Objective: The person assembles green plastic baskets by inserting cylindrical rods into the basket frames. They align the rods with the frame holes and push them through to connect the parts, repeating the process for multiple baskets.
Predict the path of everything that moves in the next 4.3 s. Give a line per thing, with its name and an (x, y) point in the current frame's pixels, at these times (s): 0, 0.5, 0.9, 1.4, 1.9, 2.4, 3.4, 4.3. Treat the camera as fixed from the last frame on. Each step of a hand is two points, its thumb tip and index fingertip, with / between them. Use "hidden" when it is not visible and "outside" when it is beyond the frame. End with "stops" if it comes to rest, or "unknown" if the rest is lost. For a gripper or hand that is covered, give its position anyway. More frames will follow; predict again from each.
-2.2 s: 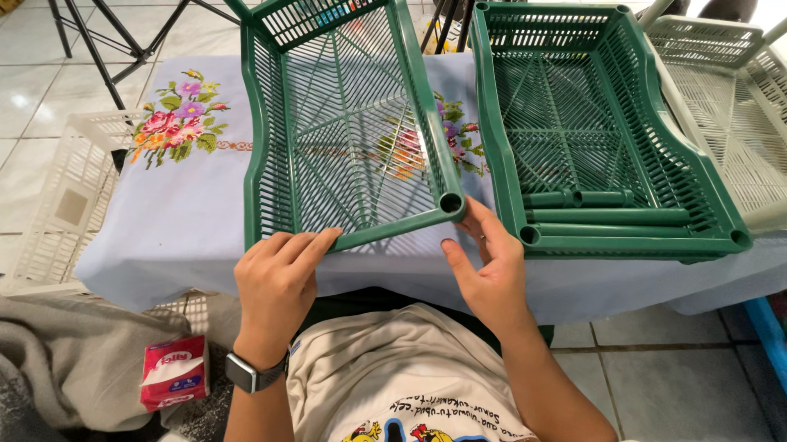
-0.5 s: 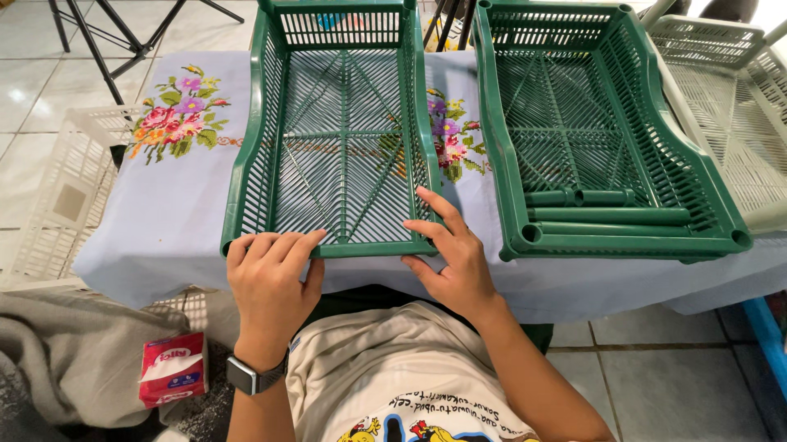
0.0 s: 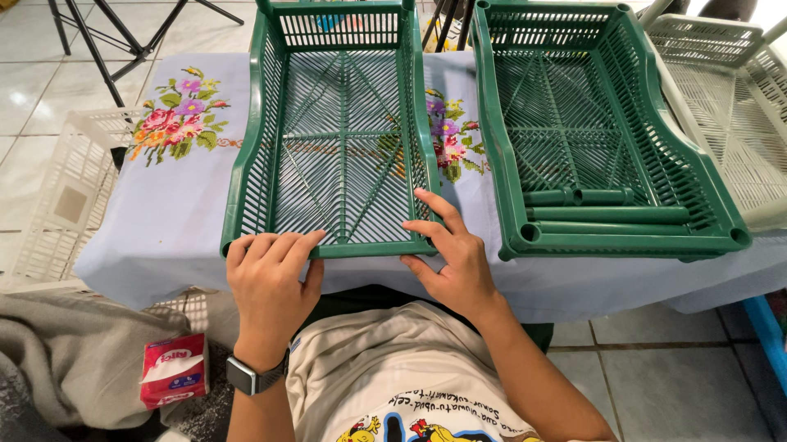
green plastic basket with two rods attached: (338, 134) (339, 133) (340, 133) (340, 134) (338, 134) (336, 135) (281, 153) (243, 142)
left hand: (316, 253)/(322, 233) (316, 253)/(321, 232) (318, 254)/(321, 233) (318, 255)/(322, 233) (285, 259)/(268, 239) (278, 259)/(262, 230) (152, 274)/(144, 238) (239, 275)/(225, 254)
right hand: (403, 259)/(407, 226) (403, 260)/(407, 226) (403, 260)/(407, 227) (403, 260)/(407, 228) (405, 258)/(414, 238) (402, 252)/(407, 227) (312, 340)/(315, 260) (328, 188)/(309, 131)

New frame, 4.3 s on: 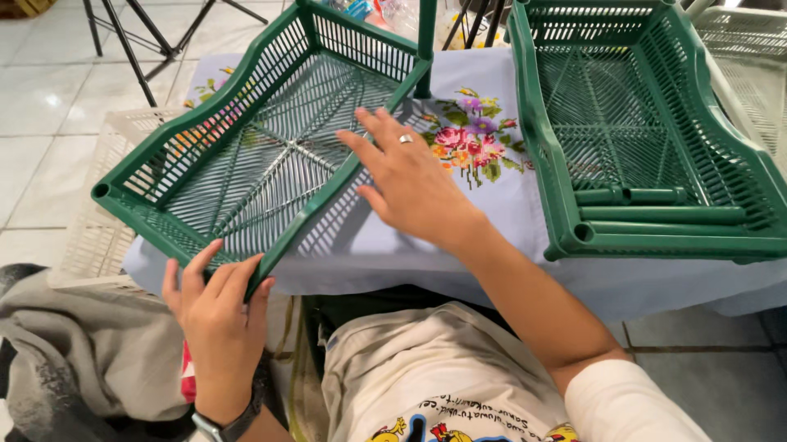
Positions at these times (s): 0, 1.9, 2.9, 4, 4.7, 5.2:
green plastic basket with two rods attached: (277, 145) (162, 156) (239, 94) (208, 121) (207, 113) (206, 110)
left hand: (273, 278)/(260, 257) (153, 288)/(97, 322) (365, 241)/(300, 201) (366, 246)/(290, 223) (368, 245)/(290, 218) (367, 242)/(284, 217)
right hand: (360, 190)/(341, 132) (338, 232)/(341, 216) (323, 214)/(353, 213) (400, 267)/(421, 247) (391, 265)/(419, 249) (390, 262)/(418, 246)

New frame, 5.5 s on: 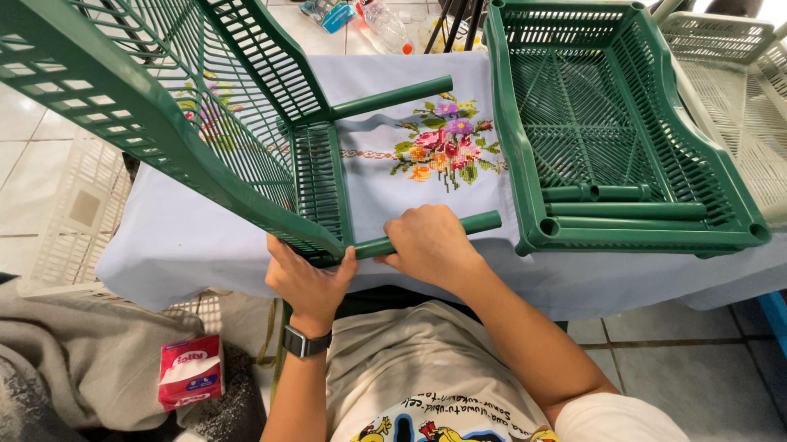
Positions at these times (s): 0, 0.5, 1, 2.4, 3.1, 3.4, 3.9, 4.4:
green plastic basket with two rods attached: (197, 110) (200, 112) (198, 112) (192, 114) (241, 142) (270, 134) (298, 110) (301, 110)
left hand: (355, 243)/(273, 217) (356, 242)/(274, 216) (356, 244)/(275, 216) (354, 247)/(275, 221) (319, 259)/(200, 214) (335, 274)/(281, 207) (313, 186)/(311, 152) (274, 128)/(289, 125)
right hand: (379, 261)/(407, 246) (380, 261)/(407, 245) (379, 261)/(406, 246) (379, 263)/(402, 247) (415, 287)/(436, 255) (442, 290)/(470, 249) (442, 208)/(472, 177) (422, 154)/(453, 126)

